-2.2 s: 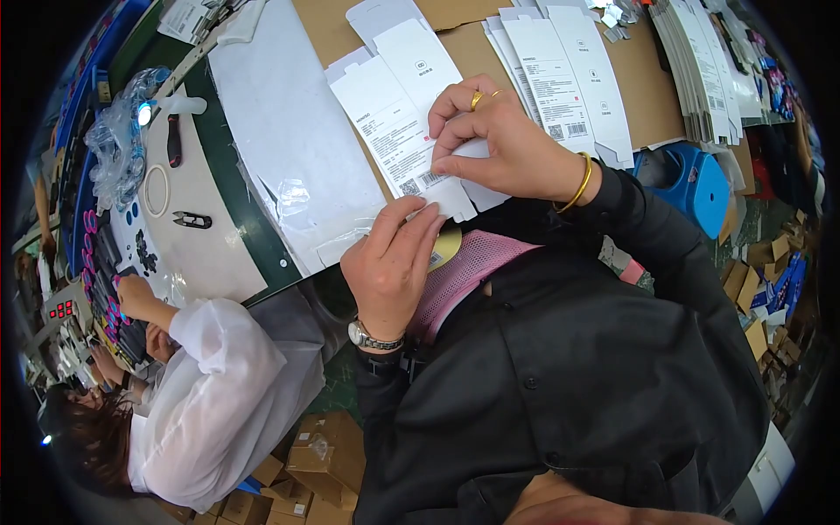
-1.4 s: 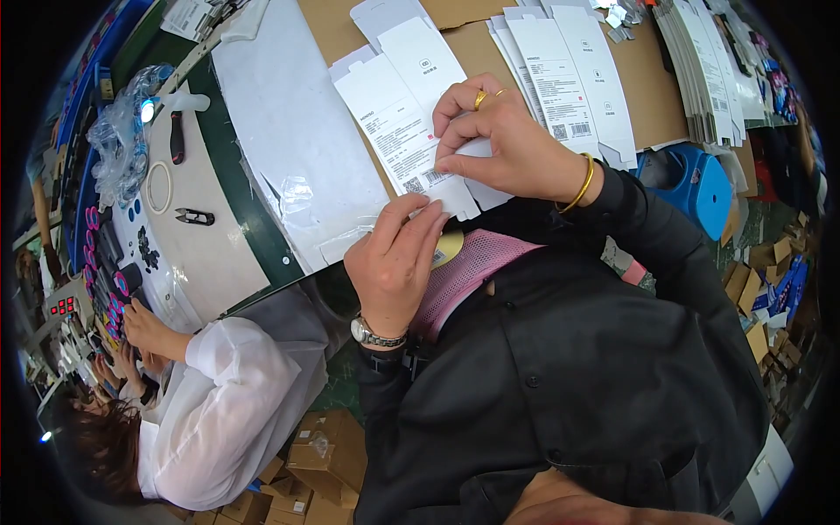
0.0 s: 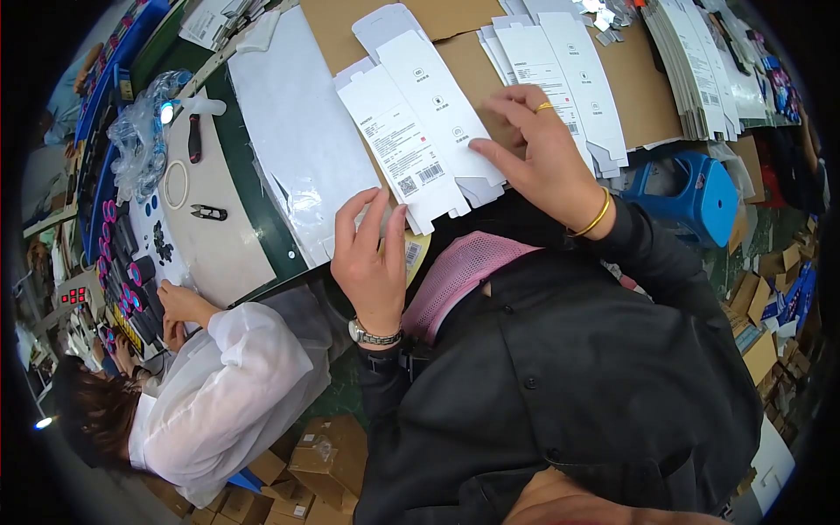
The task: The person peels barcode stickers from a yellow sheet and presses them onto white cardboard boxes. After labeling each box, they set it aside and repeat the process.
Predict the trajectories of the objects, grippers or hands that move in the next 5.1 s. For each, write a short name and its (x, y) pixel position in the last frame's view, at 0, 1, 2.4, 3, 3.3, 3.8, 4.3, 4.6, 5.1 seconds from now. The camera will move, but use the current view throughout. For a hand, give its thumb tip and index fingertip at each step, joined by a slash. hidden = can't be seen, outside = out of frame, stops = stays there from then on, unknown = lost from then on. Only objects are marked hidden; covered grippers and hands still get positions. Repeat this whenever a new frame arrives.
yellow sticker backing sheet: (415, 255) (416, 260) (435, 245) (438, 256) (432, 267) (422, 245) stops
flat white cardboard box: (419, 121) (518, 82) (559, 94) stops
barcode sticker: (429, 172) (524, 137) (565, 137) stops
barcode sticker: hidden hidden (434, 234) (425, 196) (420, 178) stops
left hand: (400, 209)/(385, 189) (390, 221)/(384, 199) (411, 220)/(396, 188) (405, 230)/(402, 211) (412, 233)/(401, 233) (423, 216)/(416, 204) unknown
right hand: (483, 142)/(485, 101) (589, 135)/(584, 117) (449, 238)/(433, 219) (456, 257)/(454, 246) (437, 173)/(438, 161) stops

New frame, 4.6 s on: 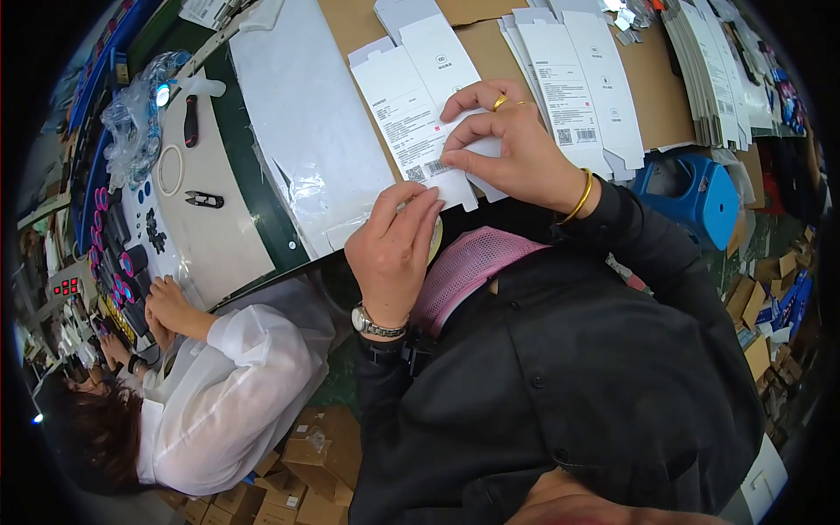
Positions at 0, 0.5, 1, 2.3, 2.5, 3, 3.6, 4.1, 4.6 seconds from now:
yellow sticker backing sheet: (436, 238) (436, 237) (435, 236) (437, 238) (438, 237) (430, 246) (427, 245) (448, 277) (446, 283)
flat white cardboard box: (420, 109) (420, 109) (420, 109) (420, 109) (420, 109) (427, 105) (420, 97) (337, 136) (347, 135)
barcode sticker: (436, 167) (436, 165) (435, 165) (437, 166) (440, 166) (443, 166) (431, 162) (412, 216) (431, 225)
left hand: (435, 206)/(430, 193) (432, 204)/(430, 192) (430, 204)/(429, 191) (435, 207)/(432, 194) (435, 206)/(432, 193) (423, 201)/(399, 175) (410, 190)/(386, 168) (405, 213)/(400, 191) (425, 222)/(410, 198)
right hand: (453, 160)/(455, 151) (453, 158)/(455, 149) (452, 158)/(454, 149) (440, 152)/(437, 108) (444, 150)/(439, 111) (491, 143)/(493, 96) (482, 143)/(479, 88) (477, 159)/(467, 124) (461, 208)/(456, 196)

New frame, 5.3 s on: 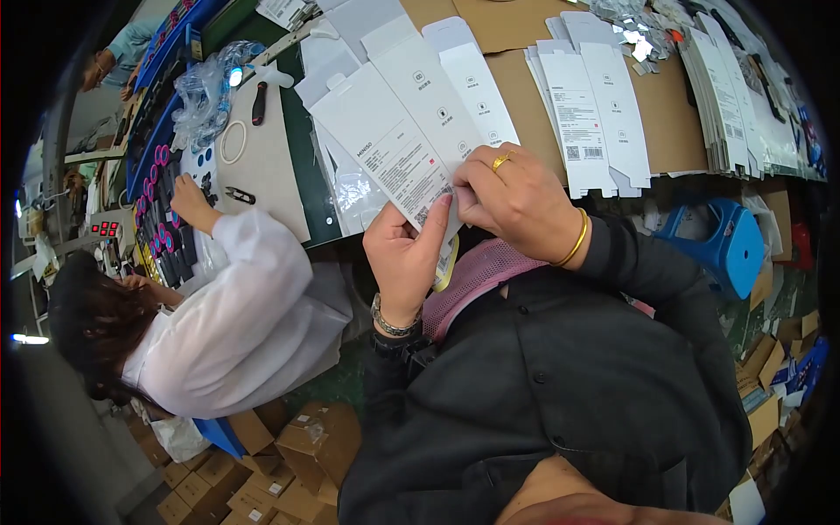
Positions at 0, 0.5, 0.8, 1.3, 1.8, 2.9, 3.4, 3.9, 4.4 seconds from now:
yellow sticker backing sheet: (446, 265) (438, 266) (433, 267) (437, 275) (445, 250) (450, 295) (459, 270) (455, 235) (442, 224)
flat white cardboard box: (400, 121) (390, 127) (393, 134) (425, 135) (596, 92) (582, 105) stops
barcode sticker: (442, 198) (430, 198) (471, 182) (536, 160) (591, 144) (595, 151) stops
barcode sticker: hidden hidden hidden hidden hidden hidden (464, 271) (473, 238) (459, 224)
left hand: (444, 200)/(436, 185) (433, 199)/(426, 185) (422, 199)/(414, 183) (458, 202)/(449, 185) (428, 202)/(434, 196) (478, 269)/(480, 260) (464, 233)/(463, 213) (436, 213)/(441, 202) (423, 205)/(420, 186)
right hand: (468, 192)/(467, 180) (483, 189)/(487, 176) (498, 217)/(495, 203) (507, 184)/(497, 154) (636, 147)/(636, 113) (490, 292)/(446, 210) (473, 241)/(464, 218) (475, 202)/(463, 185) (477, 214)/(462, 196)

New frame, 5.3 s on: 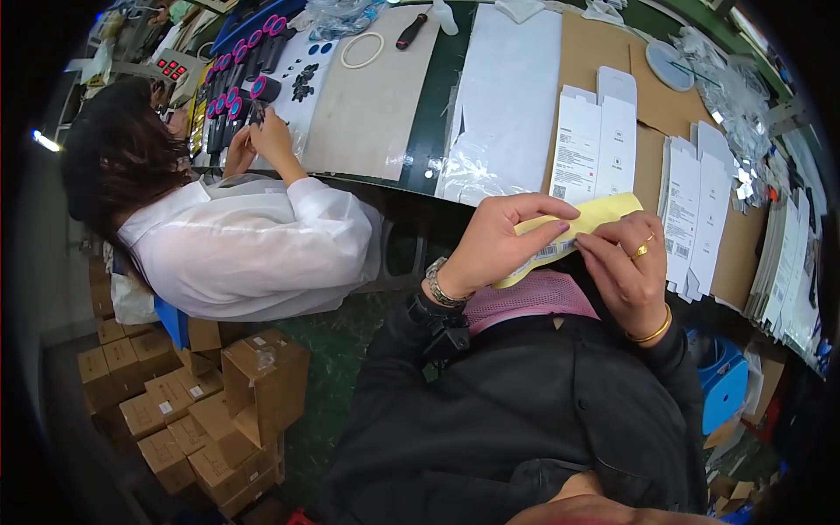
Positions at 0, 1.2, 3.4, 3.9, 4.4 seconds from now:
yellow sticker backing sheet: (567, 234) (577, 244) (583, 244) stops
barcode sticker: (571, 244) (579, 197) (571, 201) stops
left hand: (563, 230)/(572, 211) (547, 231)/(547, 219) (556, 226)/(561, 213) stops
right hand: (591, 253)/(589, 239) (594, 199)/(596, 193) stops

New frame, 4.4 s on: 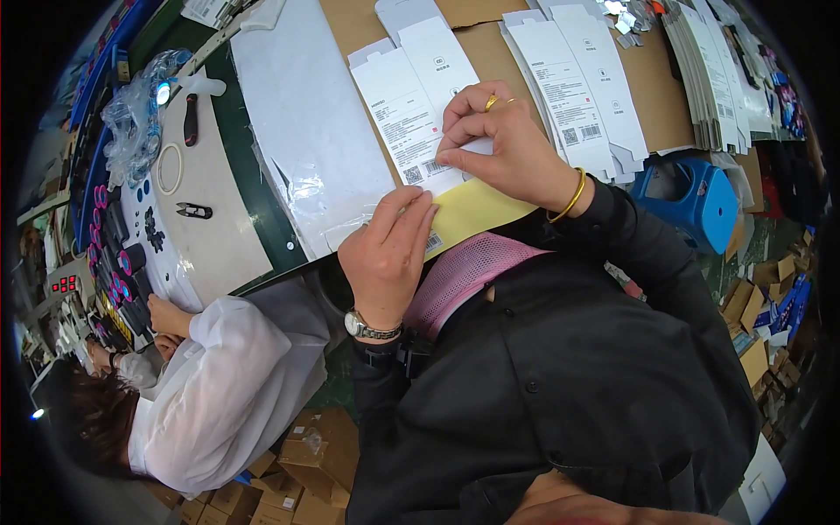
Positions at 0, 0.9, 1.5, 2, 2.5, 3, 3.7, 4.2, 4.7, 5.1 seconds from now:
yellow sticker backing sheet: (471, 210) (461, 219) (461, 221) (460, 203) (453, 210) (458, 210) (520, 262) (487, 241) (478, 243) (451, 220)
flat white cardboard box: (420, 105) (420, 105) (420, 105) (420, 105) (420, 105) (410, 98) (556, 78) (592, 88) stops
barcode sticker: (433, 167) (434, 166) (433, 164) (433, 164) (433, 164) (425, 163) (551, 158) (604, 131) stops
barcode sticker: hidden hidden hidden hidden (430, 254) (442, 251) (469, 295) (456, 275) (464, 267) (459, 241)
left hand: (431, 211)/(426, 196) (430, 213)/(426, 200) (418, 222)/(408, 201) (419, 213)/(403, 187) (406, 212)/(389, 190) (417, 213)/(400, 189) (471, 259)/(475, 242) (442, 236)/(444, 221) (445, 240)/(439, 205) (434, 222)/(420, 181)
right hand: (448, 158)/(449, 149) (437, 158)/(437, 126) (479, 142)/(479, 100) (497, 156)/(495, 118) (499, 163)/(494, 132) (500, 170)/(495, 131) (626, 106)/(613, 74) (620, 100)/(631, 57) (497, 214)/(474, 169) (485, 235)/(474, 216)

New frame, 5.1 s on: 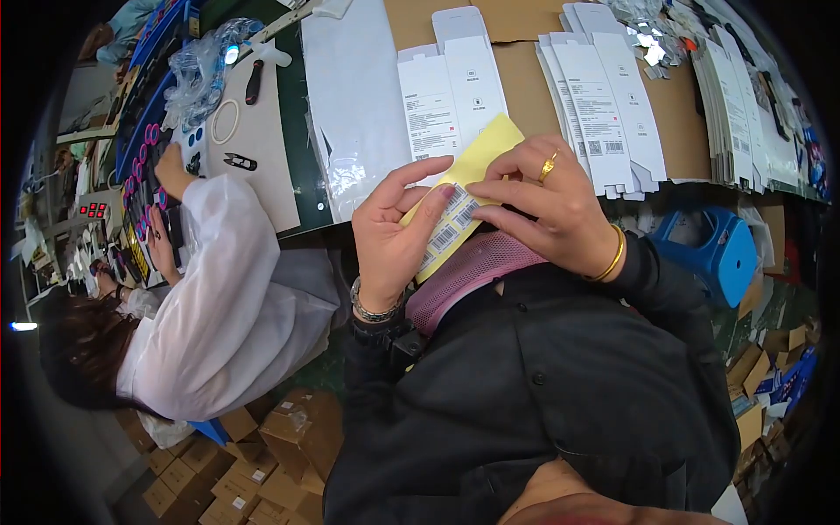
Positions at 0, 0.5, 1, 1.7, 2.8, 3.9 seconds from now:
yellow sticker backing sheet: (462, 194) (466, 194) (442, 258) (438, 236) (443, 229) hidden
barcode sticker: (466, 214) (459, 221) (488, 160) (484, 140) (462, 153) (455, 168)
left hand: (447, 194)/(442, 159) (449, 188)/(447, 161) (434, 224)/(431, 214) (442, 200)/(420, 167) (450, 203)/(442, 189) unknown
right hand: (490, 214)/(481, 191) (490, 213)/(477, 205) (509, 169)/(509, 160) (502, 142)/(501, 136) (479, 151)/(481, 142) (469, 164)/(474, 156)

